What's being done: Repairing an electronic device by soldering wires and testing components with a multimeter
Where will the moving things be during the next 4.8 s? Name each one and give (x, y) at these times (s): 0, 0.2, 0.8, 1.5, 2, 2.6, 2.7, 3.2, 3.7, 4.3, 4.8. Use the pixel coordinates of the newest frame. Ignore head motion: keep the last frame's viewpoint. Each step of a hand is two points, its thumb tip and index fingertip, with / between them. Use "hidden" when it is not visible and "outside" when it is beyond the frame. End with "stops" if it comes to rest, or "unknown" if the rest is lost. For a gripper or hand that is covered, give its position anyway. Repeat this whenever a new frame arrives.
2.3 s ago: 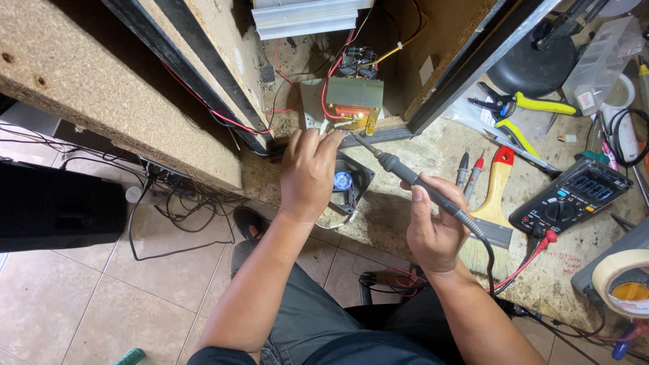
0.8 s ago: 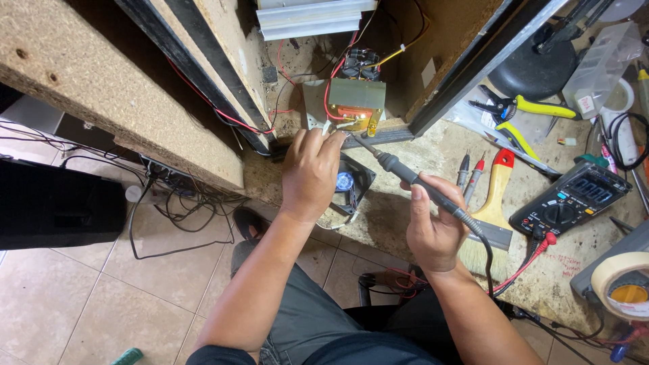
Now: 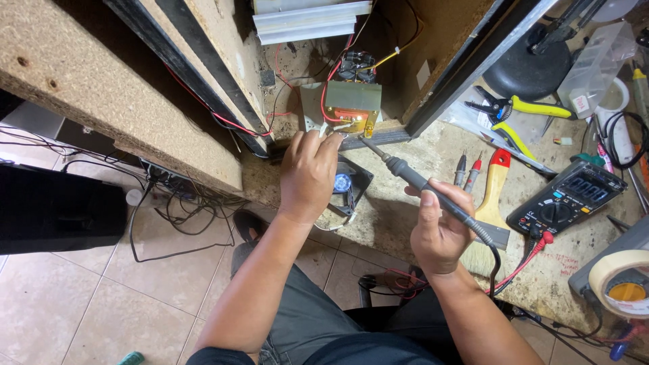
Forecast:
gray soldering iron: (422, 186) (421, 186) (417, 185) (413, 182) (415, 185) (417, 187) (419, 188) (507, 250) outside outside hidden
small black cooling fan: (345, 186) (345, 186) (345, 186) (345, 186) (345, 186) (345, 186) (345, 186) (345, 186) (345, 186) (348, 189) (357, 197)
left hand: (337, 141)/(337, 140) (337, 141)/(338, 139) (340, 139)/(337, 140) (339, 140)/(338, 140) (339, 140)/(338, 140) (338, 140)/(338, 140) (340, 141)/(338, 140) (338, 140)/(338, 147) (345, 145)/(347, 141) (364, 214)/(330, 178) (343, 209)/(346, 183)
right hand: (428, 194)/(431, 184) (427, 193)/(430, 184) (421, 191)/(425, 182) (413, 186)/(417, 177) (417, 193)/(421, 183) (418, 193)/(423, 184) (422, 196)/(425, 187) (529, 283)/(544, 266) outside outside (640, 353)/(626, 336)

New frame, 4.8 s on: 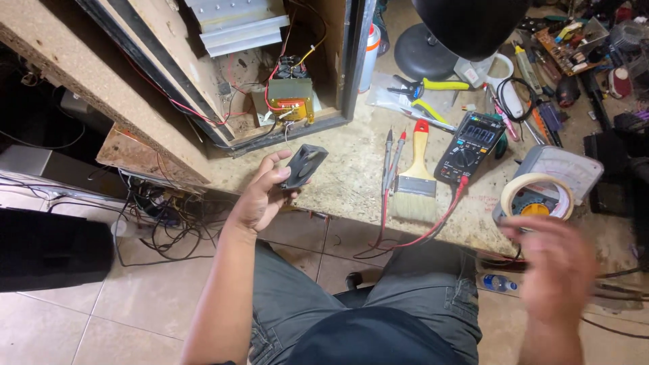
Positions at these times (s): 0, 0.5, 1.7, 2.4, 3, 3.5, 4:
small black cooling fan: (302, 166) (314, 177) (312, 189) (324, 183) (332, 171) (327, 171) (327, 171)
red multimeter probe: (396, 158) (396, 158) (396, 158) (396, 158) (400, 143) (368, 154) (389, 138)
black multimeter probe: (387, 156) (387, 156) (387, 156) (387, 156) (387, 151) (362, 155) (381, 151)
left hand: (287, 172)/(292, 156) (294, 183)/(291, 155) (291, 148)/(312, 141) (323, 165)/(324, 148) (327, 158)/(318, 144) (327, 170)/(338, 155) (366, 151)/(377, 144)
right hand: (525, 240)/(514, 230) (292, 243)/(286, 232) (303, 222)/(315, 153) (315, 213)/(327, 150) (380, 168)/(390, 151) (367, 176)/(375, 156) (379, 162)/(392, 139)

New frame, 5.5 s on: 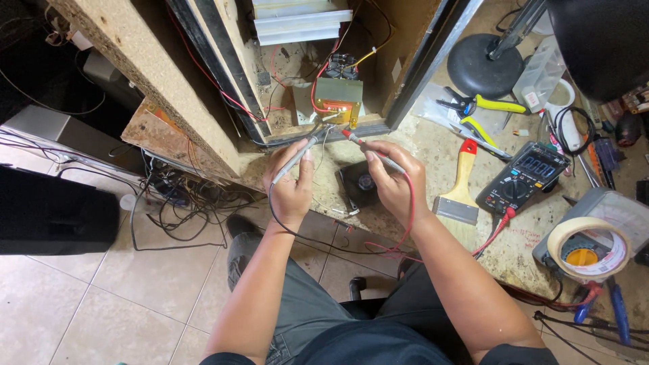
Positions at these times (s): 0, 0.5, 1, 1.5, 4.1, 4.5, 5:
gray soldering iron: hidden hidden hidden outside (610, 228) (426, 181) (404, 186)
red multimeter probe: (375, 153) (375, 153) (374, 152) (372, 153) (443, 169) stops
black multimeter probe: (292, 161) (293, 160) (294, 158) (296, 156) (449, 175) stops
left hand: (305, 153)/(305, 140) (306, 151)/(305, 139) (306, 153)/(307, 139) (307, 151)/(308, 138) (332, 150)/(326, 143) (340, 138)/(325, 149) (338, 138)/(324, 150)
right hand: (368, 154)/(366, 146) (368, 153)/(366, 145) (372, 152)/(370, 142) (373, 152)/(372, 142) (637, 280)/(625, 264) (420, 182)/(427, 176) (395, 185)/(399, 178)

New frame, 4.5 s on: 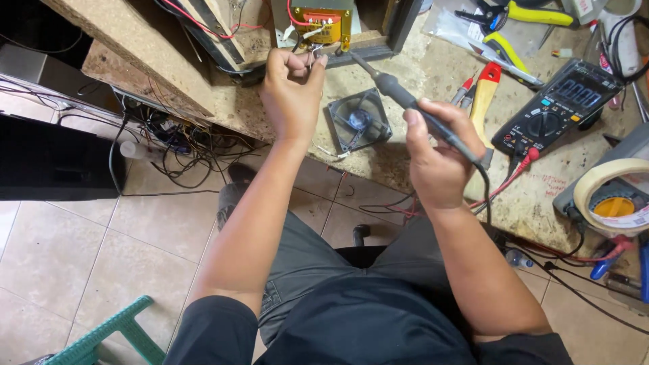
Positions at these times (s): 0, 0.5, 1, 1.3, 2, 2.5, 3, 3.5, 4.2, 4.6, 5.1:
gray soldering iron: (414, 107) (385, 114) (379, 105) (376, 103) (385, 108) (385, 107) (391, 124) (451, 125) (443, 120) (430, 116) (336, 220)
thin solder wire: (313, 55) (311, 55) (311, 55) (311, 55) (306, 57) (307, 58) (308, 59) (301, 79) stops
left hand: (321, 61)/(300, 75) (318, 62)/(299, 76) (318, 61)/(301, 75) (317, 61)/(300, 75) (312, 65)/(300, 72) (315, 63)/(299, 71) (315, 70)/(296, 78) (290, 170)/(282, 182) (228, 189)/(235, 189) (120, 193)/(138, 165) (343, 266)/(352, 286)
right hand: (413, 113)/(422, 105) (382, 117)/(386, 108) (373, 114)/(375, 106) (371, 113)/(372, 101) (379, 116)/(381, 104) (382, 116)/(386, 106) (398, 131)/(409, 124) (473, 142)/(486, 127) (445, 129)/(458, 113) (439, 127)/(446, 113) (363, 266)/(352, 252)

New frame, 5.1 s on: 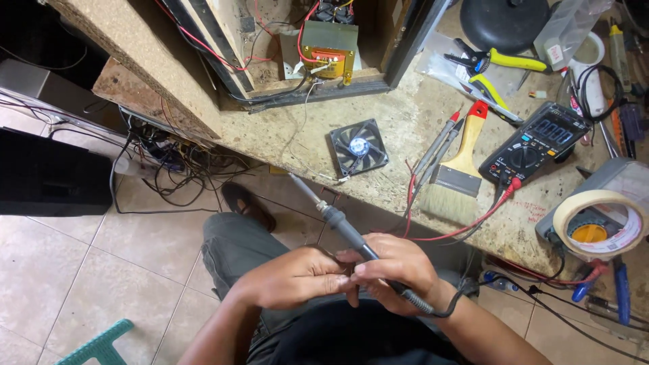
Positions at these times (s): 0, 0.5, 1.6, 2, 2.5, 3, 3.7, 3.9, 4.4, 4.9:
gray soldering iron: (357, 240) (365, 230) (428, 176) (407, 139) (385, 133) stops
left hand: (350, 285)/(356, 305) (359, 270)/(355, 299) (309, 201)/(311, 192) (305, 121)/(308, 117) (306, 120)/(311, 117) stops
right hand: (369, 285)/(359, 272) (366, 268)/(369, 263) (402, 220)/(419, 205) (405, 154)/(407, 130) (383, 142)/(387, 129) stops

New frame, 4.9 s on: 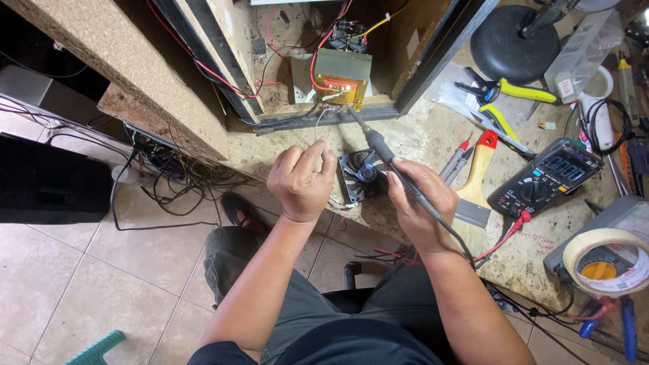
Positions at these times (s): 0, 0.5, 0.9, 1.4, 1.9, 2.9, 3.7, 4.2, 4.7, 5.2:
gray soldering iron: (392, 163) (392, 163) (391, 163) (391, 163) (389, 163) (394, 163) (424, 128) (490, 185) (459, 164) (422, 144)
right hand: (392, 172)/(394, 161) (392, 171)/(396, 161) (391, 172)/(393, 161) (391, 172)/(395, 162) (387, 174)/(387, 163) (393, 172)/(395, 161) (440, 123)/(433, 130) (499, 194)/(502, 186) (456, 169)/(465, 159) (413, 151)/(419, 146)

